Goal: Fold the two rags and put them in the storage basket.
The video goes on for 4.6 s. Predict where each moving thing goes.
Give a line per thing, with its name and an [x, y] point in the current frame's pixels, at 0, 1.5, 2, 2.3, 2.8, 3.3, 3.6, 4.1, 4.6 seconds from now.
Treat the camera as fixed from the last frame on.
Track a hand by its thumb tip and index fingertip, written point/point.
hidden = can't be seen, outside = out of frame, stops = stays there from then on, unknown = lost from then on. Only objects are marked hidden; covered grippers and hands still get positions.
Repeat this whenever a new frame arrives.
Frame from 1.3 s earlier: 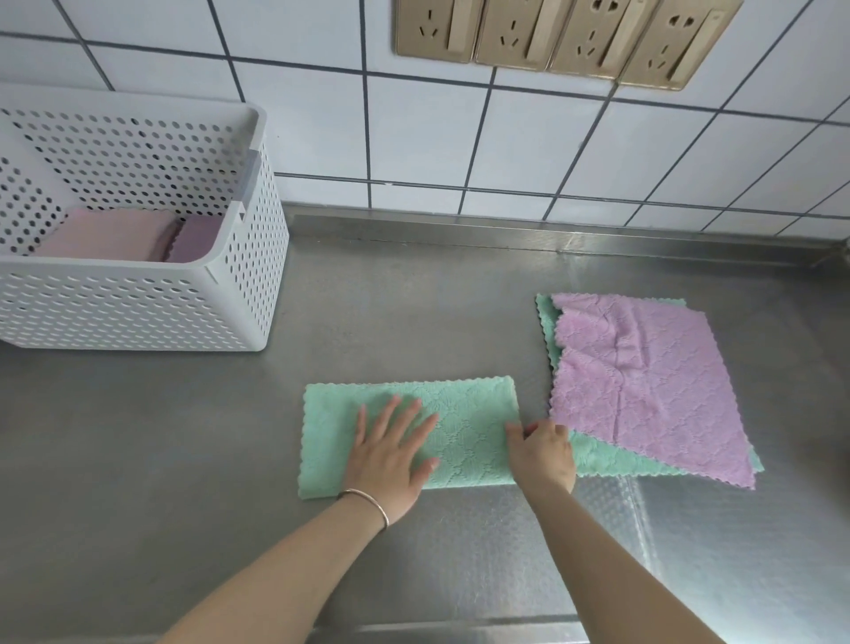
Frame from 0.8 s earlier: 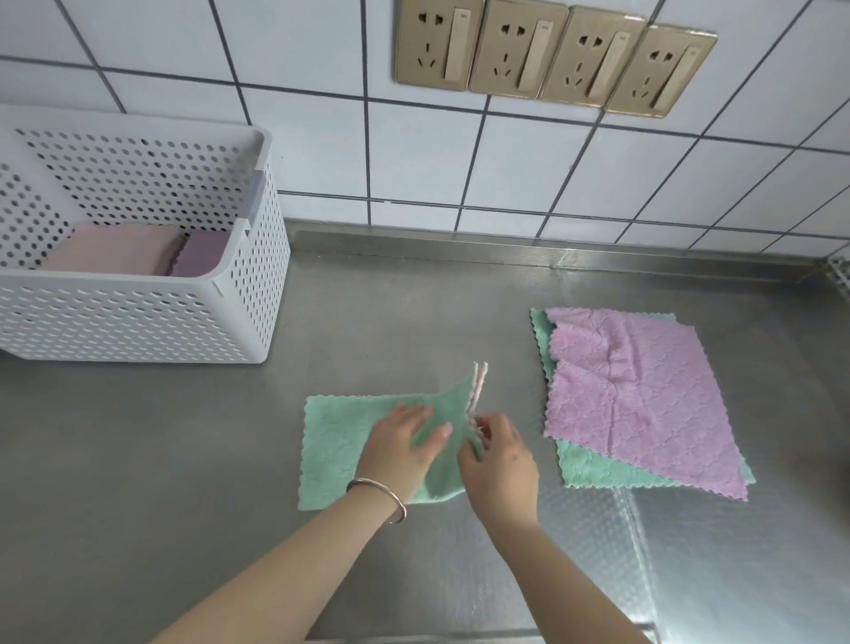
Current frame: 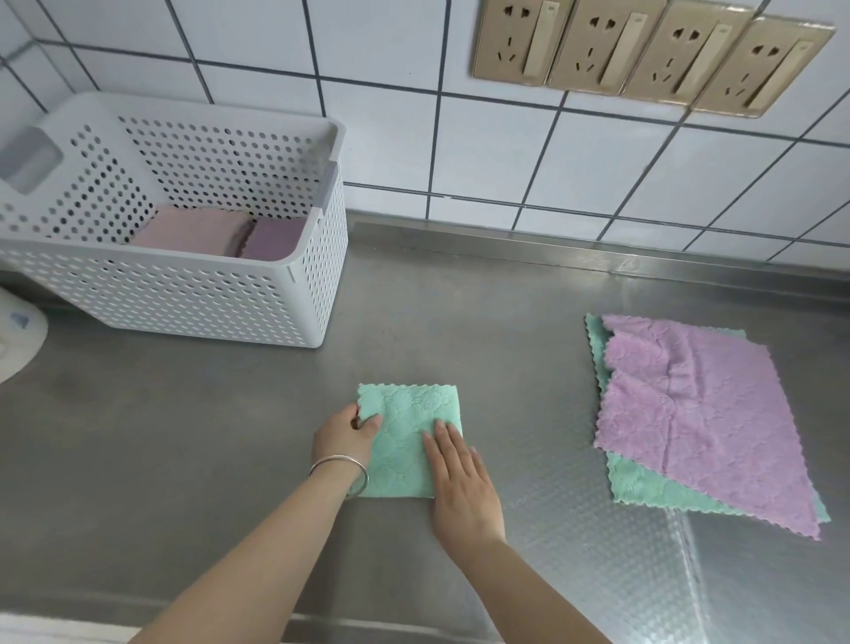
mint green rag: [408, 441] [408, 440] [389, 395] [157, 150] [153, 196] [181, 232] [185, 233] [187, 242] [198, 226]
left hand: [377, 415]/[372, 417] [365, 437]/[342, 435] [336, 381]/[312, 385] [98, 141]/[88, 131] [119, 199]/[141, 191] [134, 234]/[152, 224] [153, 242]/[181, 211] [172, 260]/[195, 220] [374, 226]/[377, 210]
right hand: [443, 494]/[428, 438] [467, 441]/[463, 432] [432, 401]/[431, 407] [250, 165]/[268, 168] [202, 197]/[194, 194] [223, 240]/[215, 236] [199, 234]/[210, 204] [209, 255]/[223, 216] [386, 214]/[372, 209]

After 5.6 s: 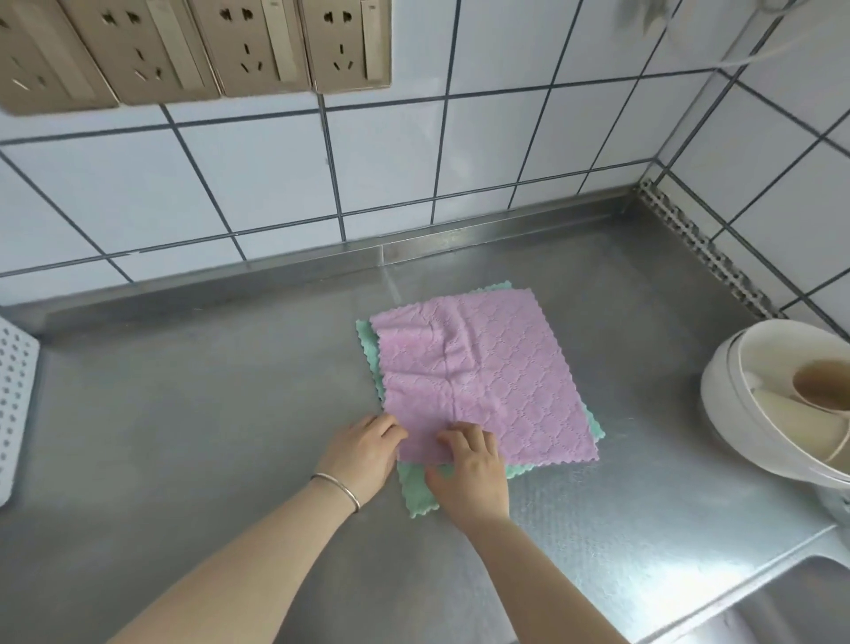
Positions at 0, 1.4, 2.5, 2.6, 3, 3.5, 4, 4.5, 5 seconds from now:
purple and grey rag: [478, 376] [278, 293] [156, 557] [145, 559] [200, 526] [205, 522] [187, 533] [169, 551] [157, 540]
left hand: [387, 455]/[395, 456] outside/[33, 160] outside outside [80, 462]/[89, 482] [89, 456]/[82, 462] [126, 584]/[115, 555] outside/[179, 641] outside/[78, 634]
right hand: [430, 476]/[436, 450] [419, 206]/[433, 222] [323, 623]/[341, 607] [265, 618]/[308, 578] [314, 402]/[328, 408] [331, 398]/[347, 396] [274, 572]/[307, 516] [289, 633]/[268, 589] [320, 538]/[310, 535]

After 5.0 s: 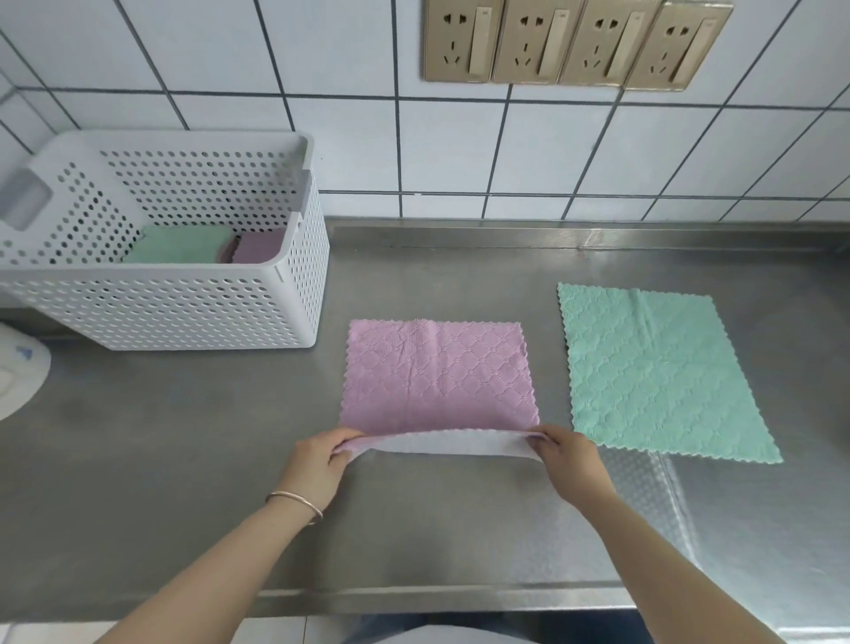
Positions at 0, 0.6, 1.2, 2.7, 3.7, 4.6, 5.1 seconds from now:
purple and grey rag: [438, 392] [449, 449] [445, 438] [402, 425] [384, 434] stops
left hand: [343, 449]/[367, 440] [362, 415]/[355, 430] [360, 393]/[351, 398] [482, 374]/[476, 387] [346, 397]/[341, 389] [343, 407]/[337, 409] [330, 409]/[327, 412]
right hand: [533, 438]/[522, 435] [538, 420]/[547, 436] [525, 393]/[531, 404] [472, 431]/[474, 405] [428, 474]/[415, 410] [409, 461]/[410, 439] [407, 458]/[407, 441]

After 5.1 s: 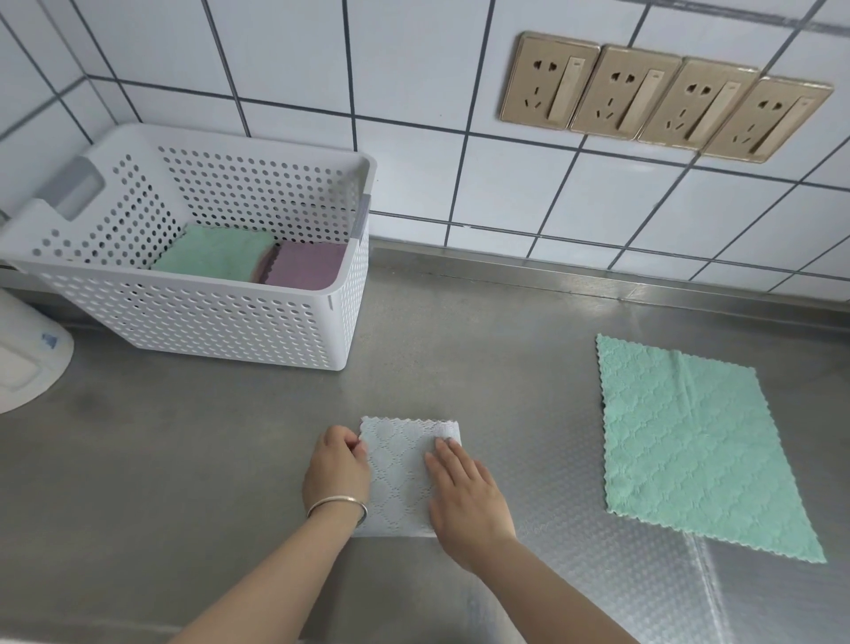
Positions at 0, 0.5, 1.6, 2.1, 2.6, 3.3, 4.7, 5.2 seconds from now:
purple and grey rag: [402, 477] [413, 472] [325, 243] [245, 248] [255, 285] [240, 276] hidden [192, 250]
green and pink rag: [699, 444] [699, 444] [699, 444] hidden hidden hidden [694, 442] [579, 439]
left hand: [355, 440]/[351, 443] [410, 478]/[401, 427] [165, 204]/[158, 205] [142, 205]/[167, 213] [162, 235]/[173, 241] [212, 249]/[217, 234] [609, 397]/[604, 402] [480, 397]/[473, 400]
right hand: [432, 508]/[429, 485] [425, 479]/[433, 427] [306, 205]/[309, 203] [234, 213]/[234, 216] [244, 251]/[251, 251] [199, 256]/[225, 241] [773, 455]/[787, 456] [657, 444]/[658, 436]

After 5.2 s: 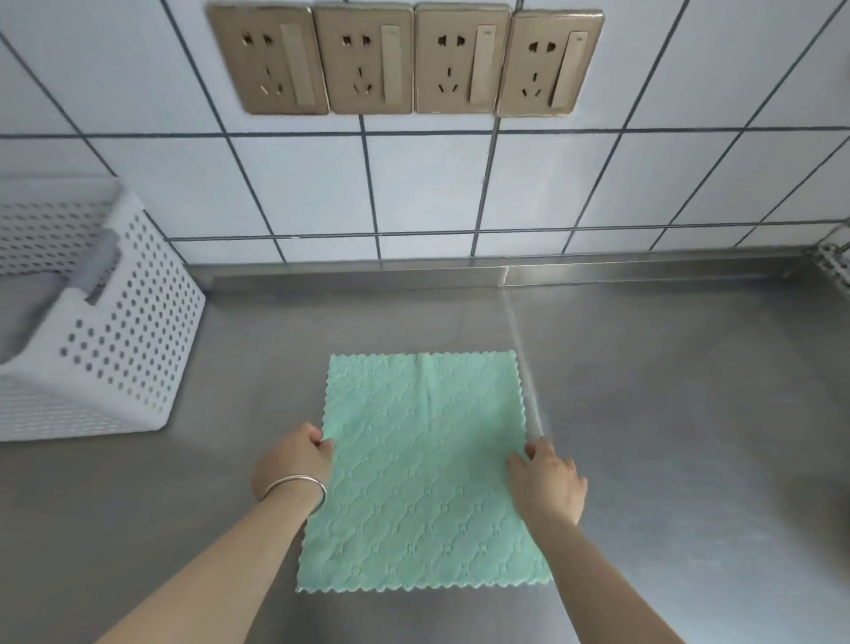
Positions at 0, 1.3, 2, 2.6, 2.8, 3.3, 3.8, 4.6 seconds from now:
green and pink rag: [424, 467] [269, 521] [243, 582] [273, 517] [278, 510] [261, 511] [284, 518] [212, 547]
left hand: [323, 434]/[319, 438] outside/[297, 590] [172, 593]/[129, 619] [214, 479]/[218, 482] [217, 470]/[219, 467] [262, 506]/[252, 466] [290, 530]/[287, 487] [350, 491]/[353, 466]
right hand: [521, 453]/[528, 440] [353, 615]/[330, 582] [430, 574]/[455, 594] [427, 460]/[426, 482] [425, 453]/[431, 470] [388, 477]/[410, 454] [389, 552]/[419, 510] [392, 537]/[397, 509]

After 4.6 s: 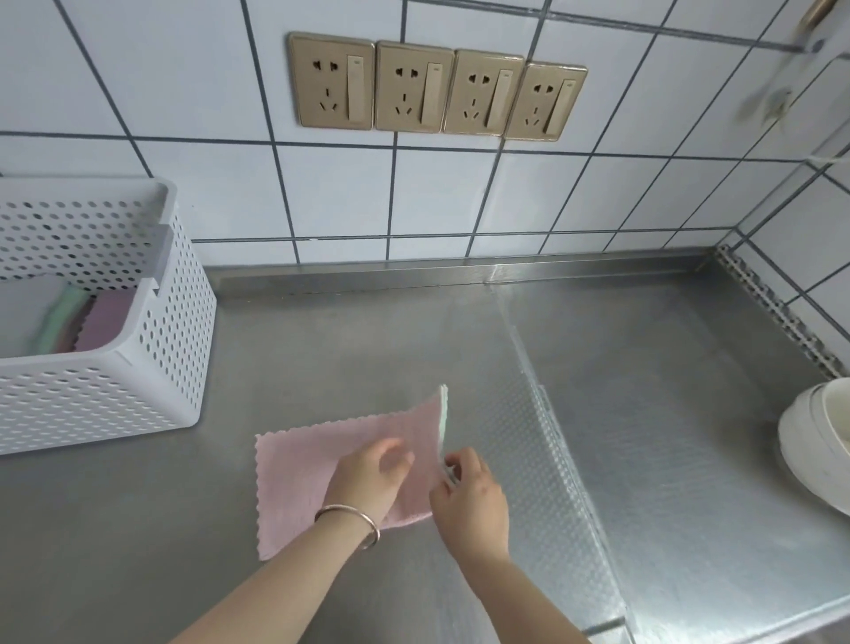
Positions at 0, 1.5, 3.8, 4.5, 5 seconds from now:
green and pink rag: [348, 475] [320, 485] outside [111, 311] [131, 323]
left hand: [409, 448]/[403, 431] [267, 466]/[271, 460] outside [65, 293]/[58, 282] [86, 291]/[100, 279]
right hand: [448, 484]/[448, 461] [372, 529]/[357, 454] outside [157, 277]/[178, 264] [177, 290]/[190, 278]

